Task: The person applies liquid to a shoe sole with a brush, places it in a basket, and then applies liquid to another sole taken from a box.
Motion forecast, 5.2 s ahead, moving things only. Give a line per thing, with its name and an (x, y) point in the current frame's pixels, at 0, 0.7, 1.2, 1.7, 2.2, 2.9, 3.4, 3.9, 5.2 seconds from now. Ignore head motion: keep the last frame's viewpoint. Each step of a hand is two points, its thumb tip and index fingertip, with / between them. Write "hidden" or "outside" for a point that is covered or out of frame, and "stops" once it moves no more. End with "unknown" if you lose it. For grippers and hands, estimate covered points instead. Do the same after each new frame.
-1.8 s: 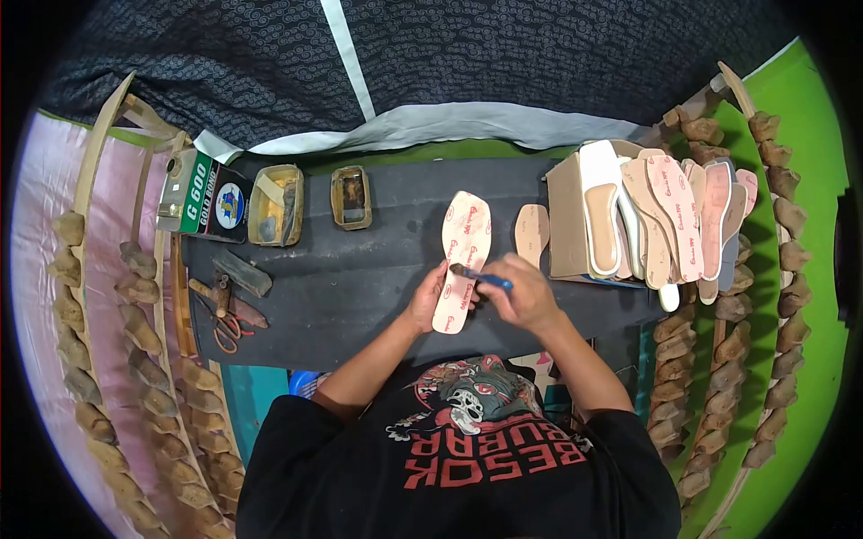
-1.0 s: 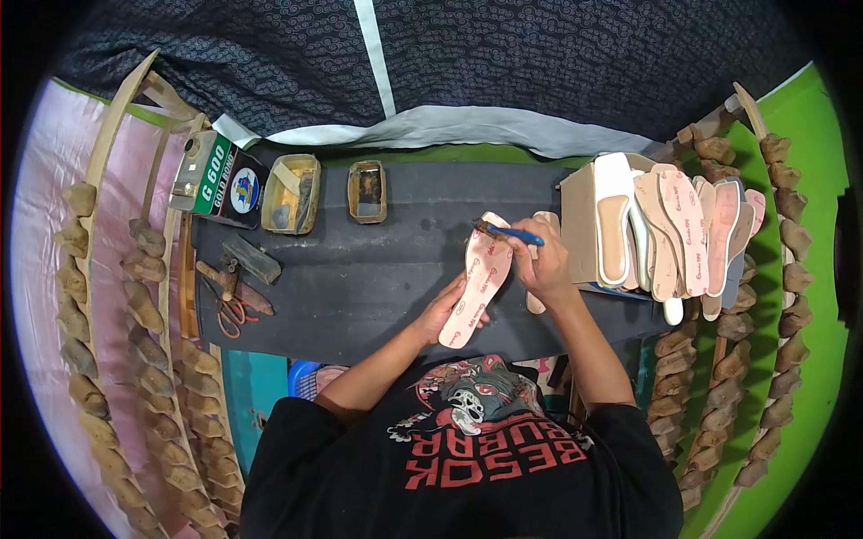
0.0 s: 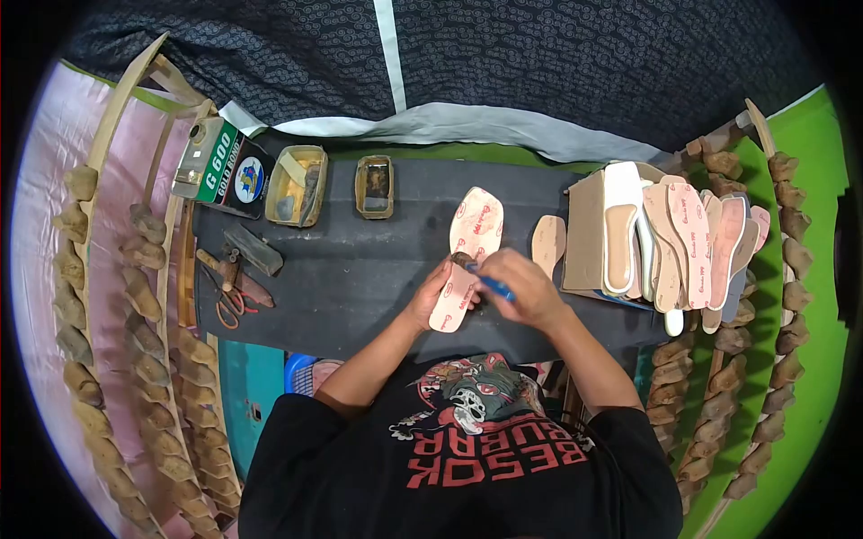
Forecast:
pink insole with red print: (467, 257) (472, 262) (460, 260) (417, 282) (395, 285) (450, 269) (443, 272) (447, 269) (476, 280)
blue-handled brush: (485, 279) (522, 239) (502, 249) (396, 185) (377, 181) (484, 266) (478, 288) (479, 281) (547, 228)
left hand: (446, 262)/(469, 255) (449, 260)/(473, 254) (439, 262)/(460, 250) (397, 287)/(419, 279) (375, 289)/(400, 284) (430, 270)/(451, 261) (421, 271)/(449, 266) (424, 269)/(452, 266) (456, 278)/(475, 270)
right hand: (490, 287)/(483, 270) (515, 245)/(522, 233) (499, 255)/(503, 243) (391, 189)/(394, 181) (373, 186)/(377, 179) (484, 270)/(487, 261) (481, 293)/(481, 282) (480, 285)/(481, 275) (542, 226)/(553, 222)

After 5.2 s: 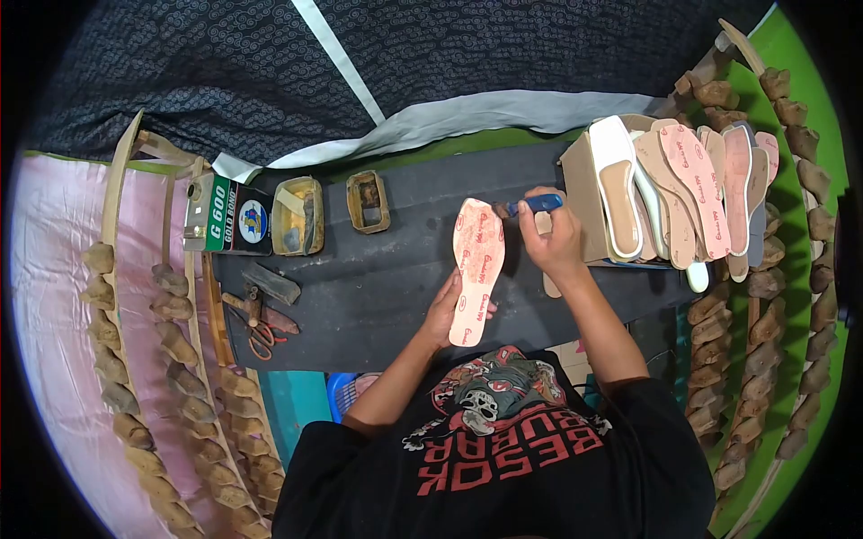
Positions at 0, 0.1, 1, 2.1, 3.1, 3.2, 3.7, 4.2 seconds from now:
pink insole with red print: (477, 272) (476, 270) (481, 275) (478, 273) (457, 254) (458, 253) (461, 252) (466, 255)
blue-handled brush: (529, 206) (527, 208) (511, 205) (500, 220) (504, 254) (512, 236) (503, 243) (495, 239)
left hand: (455, 275)/(476, 262) (456, 274)/(476, 260) (459, 280)/(477, 266) (460, 275)/(466, 248) (435, 257)/(445, 235) (436, 255)/(448, 234) (440, 255)/(461, 239) (447, 264)/(465, 239)
right hand: (523, 205)/(532, 199) (520, 208)/(529, 201) (505, 208)/(512, 197) (492, 233)/(495, 219) (501, 261)/(504, 247) (510, 246)/(514, 233) (502, 252)/(504, 236) (495, 249)/(495, 233)

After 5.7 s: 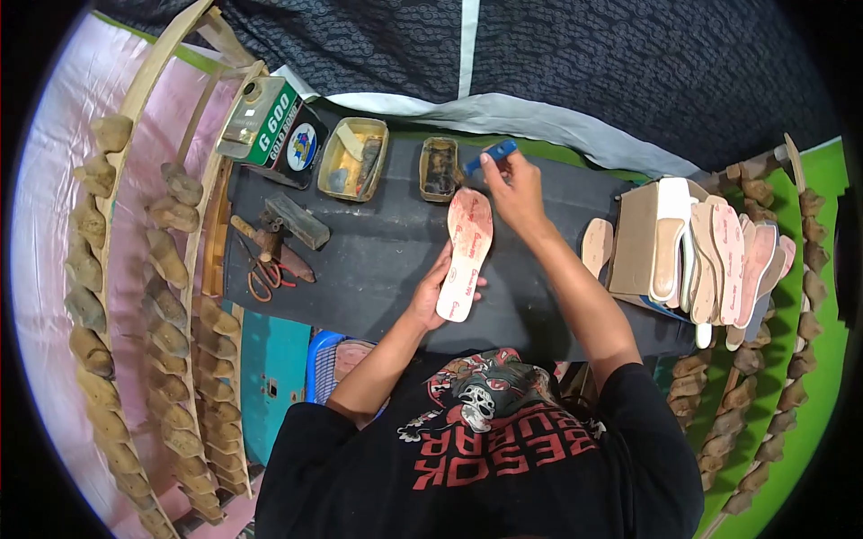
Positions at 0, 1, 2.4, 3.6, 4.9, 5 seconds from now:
pink insole with red print: (467, 253) (517, 253) (524, 256) (520, 253) (445, 276) (448, 272)
blue-handled brush: (487, 158) (559, 237) (575, 248) (572, 271) (449, 172) (455, 167)
left hand: (449, 259)/(458, 237) (499, 264)/(508, 236) (504, 278)/(511, 239) (503, 277)/(509, 239) (427, 295)/(437, 264) (429, 289)/(439, 259)
right hand: (485, 158)/(489, 161) (557, 243)/(561, 236) (572, 253)/(576, 246) (571, 273)/(576, 263) (446, 172)/(454, 172) (452, 170)/(459, 170)

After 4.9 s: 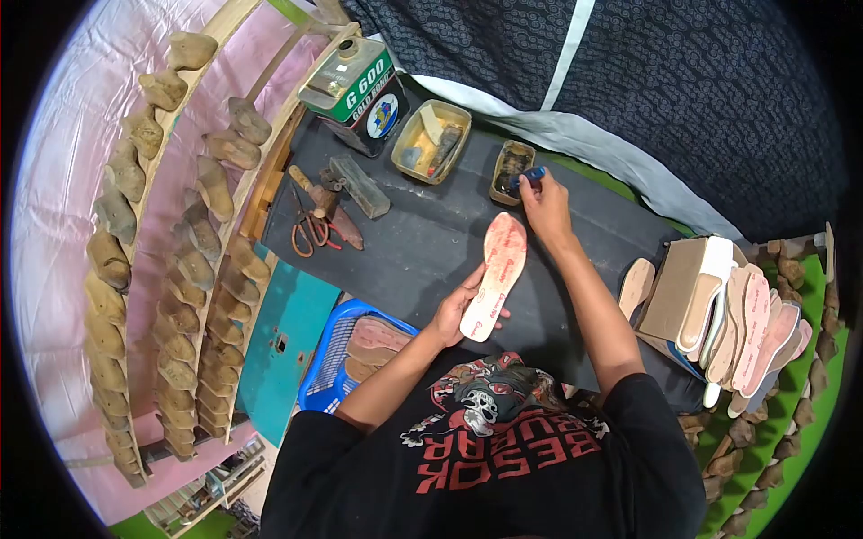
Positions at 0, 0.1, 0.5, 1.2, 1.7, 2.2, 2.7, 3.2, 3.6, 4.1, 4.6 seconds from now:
pink insole with red print: (498, 276) (503, 273) (533, 257) (576, 260) (580, 242) (592, 245) (595, 242) (598, 247) (595, 240) (595, 235) (594, 231)
blue-handled brush: (526, 178) (533, 175) (570, 259) (618, 283) (613, 271) (611, 281) (602, 305) (617, 303) (607, 312) (607, 311) (622, 310)
left hand: (477, 290)/(491, 262) (482, 285)/(496, 258) (517, 265)/(531, 241) (557, 269)/(570, 248) (552, 259)/(573, 233) (554, 241)/(587, 240) (549, 232)/(590, 234) (554, 235)/(590, 234) (557, 234)/(591, 233) (560, 234)/(591, 234) (570, 238)/(595, 239)
right hand: (524, 177)/(530, 180) (531, 177)/(536, 179) (569, 262)/(573, 253) (616, 288)/(620, 279) (608, 274)/(615, 265) (605, 285)/(616, 274) (600, 306)/(609, 297) (614, 307)/(621, 300) (604, 315)/(611, 308) (601, 315)/(612, 304) (615, 312)/(628, 305)

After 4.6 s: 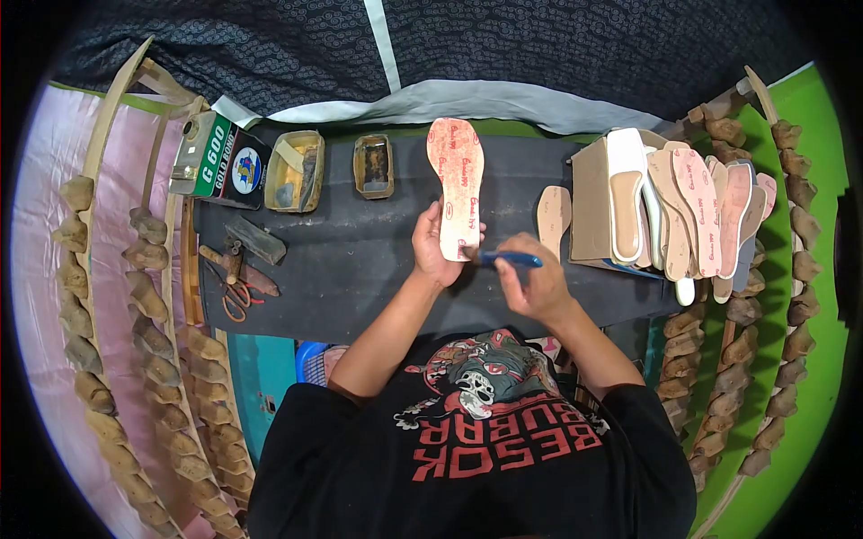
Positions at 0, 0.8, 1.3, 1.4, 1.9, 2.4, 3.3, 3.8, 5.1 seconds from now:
pink insole with red print: (458, 187) (459, 185) (465, 187) (473, 190) (473, 195) (475, 195) (472, 200) (480, 214) (406, 255)
blue-handled brush: (503, 257) (493, 270) (491, 260) (500, 244) (500, 238) (504, 241) (493, 259) (510, 261) (383, 186)
left hand: (435, 205)/(464, 195) (439, 209)/(459, 185) (436, 205)/(475, 197) (445, 207)/(482, 204) (454, 210)/(486, 205) (453, 210)/(489, 204) (456, 215)/(470, 196) (460, 228)/(469, 208) (387, 273)/(406, 251)
right hand: (497, 262)/(505, 250) (490, 271)/(494, 258) (489, 267)/(492, 254) (495, 252)/(499, 238) (497, 246)/(502, 229) (499, 249)/(506, 233) (498, 271)/(498, 254) (514, 271)/(517, 252) (441, 174)/(429, 151)

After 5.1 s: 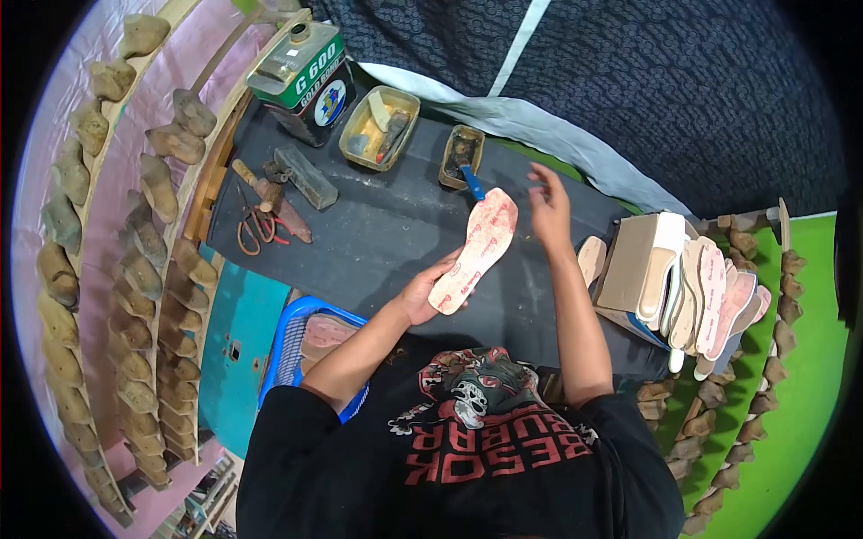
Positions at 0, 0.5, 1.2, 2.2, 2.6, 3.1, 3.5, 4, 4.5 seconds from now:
pink insole with red print: (479, 251) (524, 284) (417, 338) (318, 379) (317, 378) (323, 377) (323, 377) hidden hidden
tan insole: (588, 267) (588, 267) (588, 267) (588, 267) (588, 267) (588, 267) (588, 267) (588, 267) (556, 281)
left hand: (452, 261)/(470, 247) (506, 295)/(511, 276) (414, 355)/(420, 336) (332, 389)/(328, 382) (333, 382)/(330, 383) (356, 356)/(360, 344) (421, 361)/(430, 352) (554, 316)/(549, 302) (556, 283)/(559, 285)
right hand: (533, 192)/(531, 167) (545, 279)/(532, 269) (441, 344)/(430, 327) (334, 387)/(330, 383) (353, 379)/(346, 377) (361, 351)/(350, 341) (450, 362)/(439, 343) (564, 318)/(585, 306) (551, 331)/(568, 320)

